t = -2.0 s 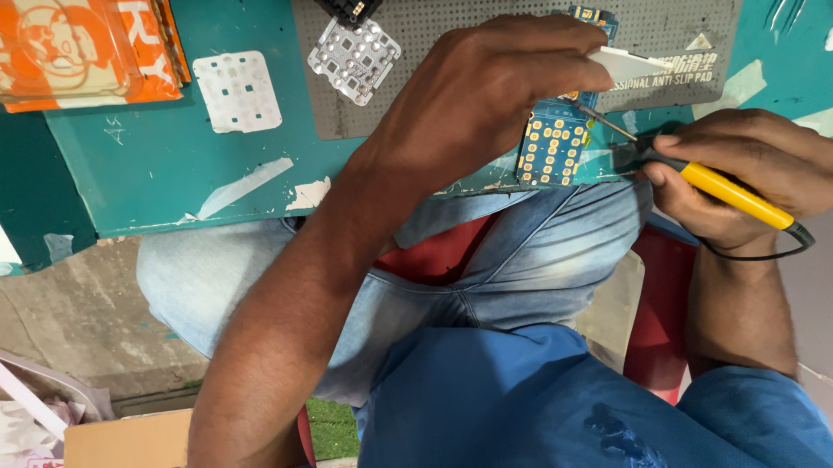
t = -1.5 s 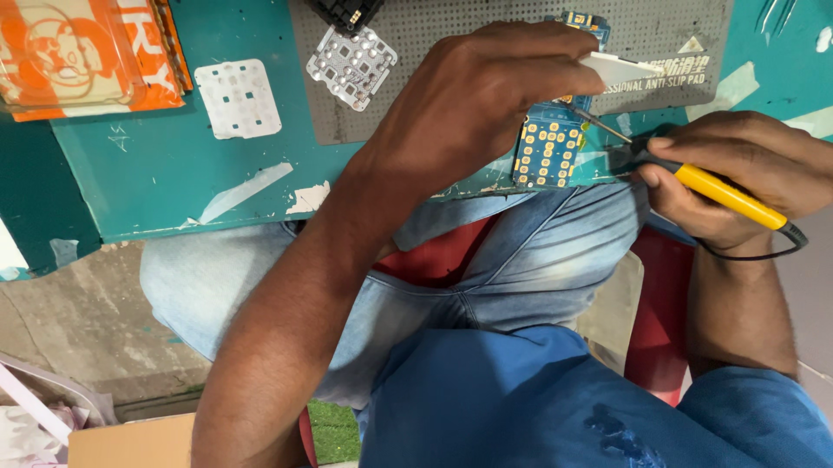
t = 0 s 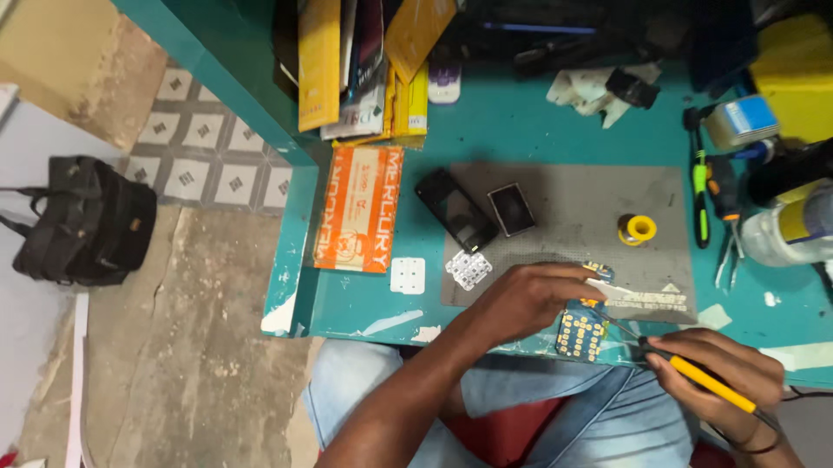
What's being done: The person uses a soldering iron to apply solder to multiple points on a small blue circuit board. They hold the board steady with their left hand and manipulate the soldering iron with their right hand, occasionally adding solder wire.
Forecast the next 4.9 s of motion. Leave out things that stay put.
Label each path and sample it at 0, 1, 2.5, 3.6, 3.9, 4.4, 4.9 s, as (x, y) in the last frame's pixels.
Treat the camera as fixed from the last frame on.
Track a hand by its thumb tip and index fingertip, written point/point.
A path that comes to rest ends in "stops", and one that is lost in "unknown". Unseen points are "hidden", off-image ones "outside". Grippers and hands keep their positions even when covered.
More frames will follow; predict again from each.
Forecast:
yellow soldering iron: (687, 369) (677, 250) (700, 194) (699, 196) stops
white-backed phone display with orange ribbon: (603, 290) (585, 166) (622, 90) (622, 97) (621, 96) (615, 94) (614, 92)
left hand: (568, 307)/(598, 296) (536, 183)/(577, 165) (589, 100)/(626, 69) (587, 106)/(625, 79) (590, 102)/(624, 74) (571, 115)/(619, 74) (563, 116)/(619, 72)
right hand: (651, 351)/(659, 335) (634, 236)/(653, 220) (654, 178)/(671, 160) (652, 174)/(668, 157) stops

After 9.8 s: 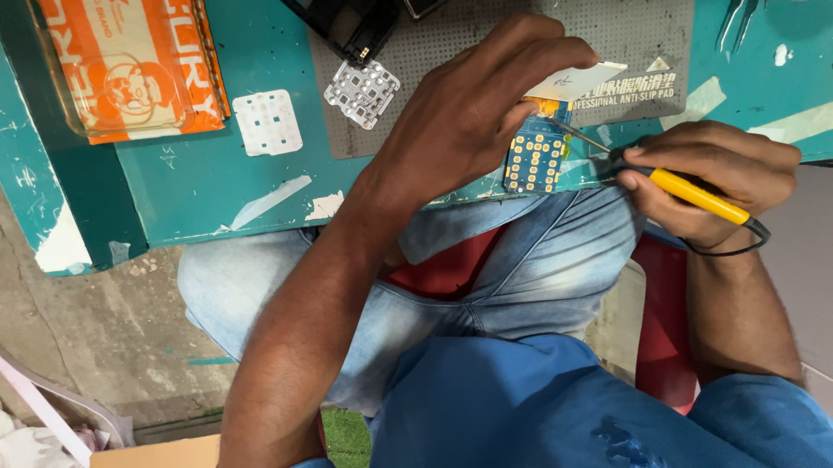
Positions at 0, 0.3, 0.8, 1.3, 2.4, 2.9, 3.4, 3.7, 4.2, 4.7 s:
left hand: (535, 106)/(577, 62) (532, 107)/(577, 63) (528, 105)/(577, 60) (527, 105)/(575, 60) (541, 103)/(583, 46) (537, 102)/(582, 44) (542, 102)/(579, 49) stops

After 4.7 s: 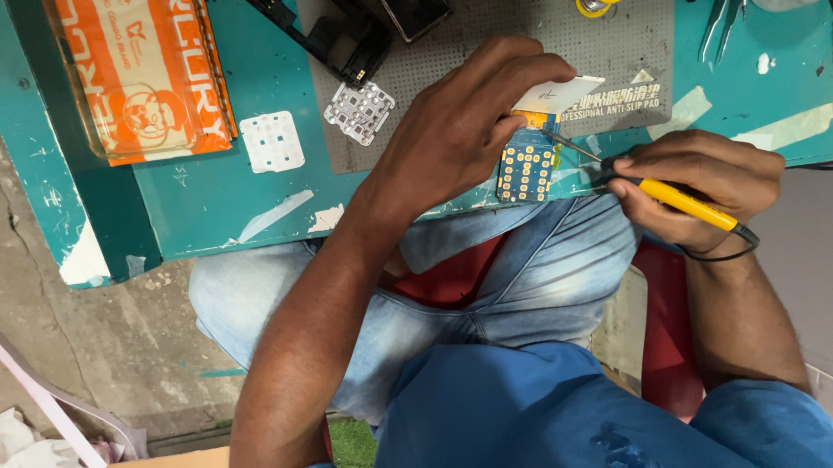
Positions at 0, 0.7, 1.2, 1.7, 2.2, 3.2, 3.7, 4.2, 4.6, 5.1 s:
yellow soldering iron: (657, 190) (660, 188) (646, 273) (663, 280) (674, 192) (669, 177) (670, 183) (657, 175) stops
white-backed phone display with orange ribbon: (557, 95) (560, 93) (553, 192) (571, 198) (570, 85) (562, 65) (566, 73) (558, 69) (561, 73) (558, 77)
left hand: (530, 123)/(557, 76) (534, 120)/(563, 72) (531, 213)/(560, 174) (552, 222)/(579, 180) (536, 120)/(579, 55) (530, 107)/(576, 29) (531, 111)/(580, 38) (520, 116)/(572, 34) (524, 108)/(576, 36) (523, 119)/(565, 48)
right hand: (610, 175)/(627, 158) (613, 172)/(627, 156) (605, 257)/(613, 247) (621, 263)/(631, 251) (625, 170)/(643, 149) (616, 160)/(634, 140) (621, 162)/(637, 140) (613, 157)/(631, 141) (616, 164)/(637, 147) (610, 163)/(628, 144)

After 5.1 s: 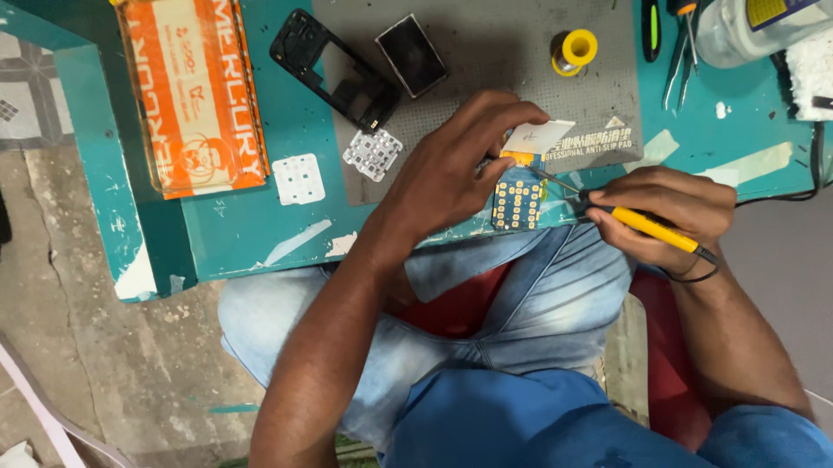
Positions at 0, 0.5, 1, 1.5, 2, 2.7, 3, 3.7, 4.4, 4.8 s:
yellow soldering iron: (629, 217) (623, 207) (624, 207) (622, 208) (773, 177) (758, 173) (755, 175) (757, 172) (760, 174) (762, 176)
white-backed phone display with orange ribbon: (538, 138) (532, 124) (535, 126) (538, 128) (539, 151) (527, 162) (528, 165) (523, 152) (535, 140) (542, 132)
small blue circuit board: (522, 173) (522, 173) (522, 173) (522, 173) (522, 173) (530, 147) (530, 150) (528, 140) (544, 134) (544, 134)
left hand: (514, 168)/(540, 118) (511, 153)/(539, 102) (507, 149)/(535, 108) (515, 140)/(534, 112) (514, 178)/(532, 168) (517, 210)/(525, 144) (519, 203)/(525, 142) (533, 192)/(509, 125) (584, 130)/(560, 100) (535, 137)/(557, 98)
right hand: (589, 203)/(601, 188) (585, 194)/(596, 178) (582, 196)/(595, 179) (580, 197)/(592, 180) (749, 176)/(760, 160) (727, 170)/(735, 159) (723, 173)/(730, 163) (726, 167)/(733, 156) (725, 167)/(736, 151) (729, 172)/(737, 161)

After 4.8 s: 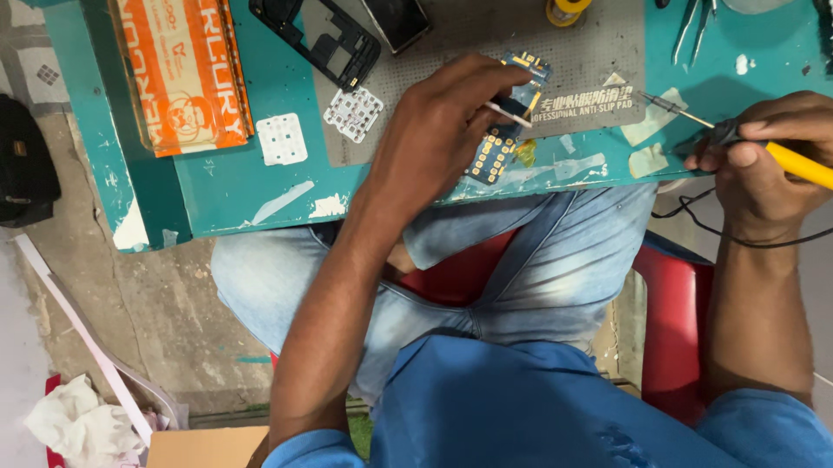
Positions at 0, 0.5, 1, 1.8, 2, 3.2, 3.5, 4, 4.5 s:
yellow soldering iron: (780, 155) (776, 155) (776, 151) (592, 201) (584, 190) (581, 176) stops
white-backed phone display with orange ribbon: (509, 112) (523, 100) (499, 120) (496, 85) (499, 85) (493, 93) stops
small blue circuit board: (505, 118) (504, 120) (503, 124) (483, 131) stops
left hand: (504, 117)/(522, 74) (503, 99)/(515, 79) (479, 121)/(499, 106) (486, 91)/(482, 49) (486, 89)/(477, 57) (475, 87)/(470, 70) stops
right hand: (739, 150)/(752, 137) (733, 149)/(745, 137) (740, 149)/(750, 134) (557, 182)/(571, 168) (548, 174)/(560, 158) (541, 162)/(552, 145) stops

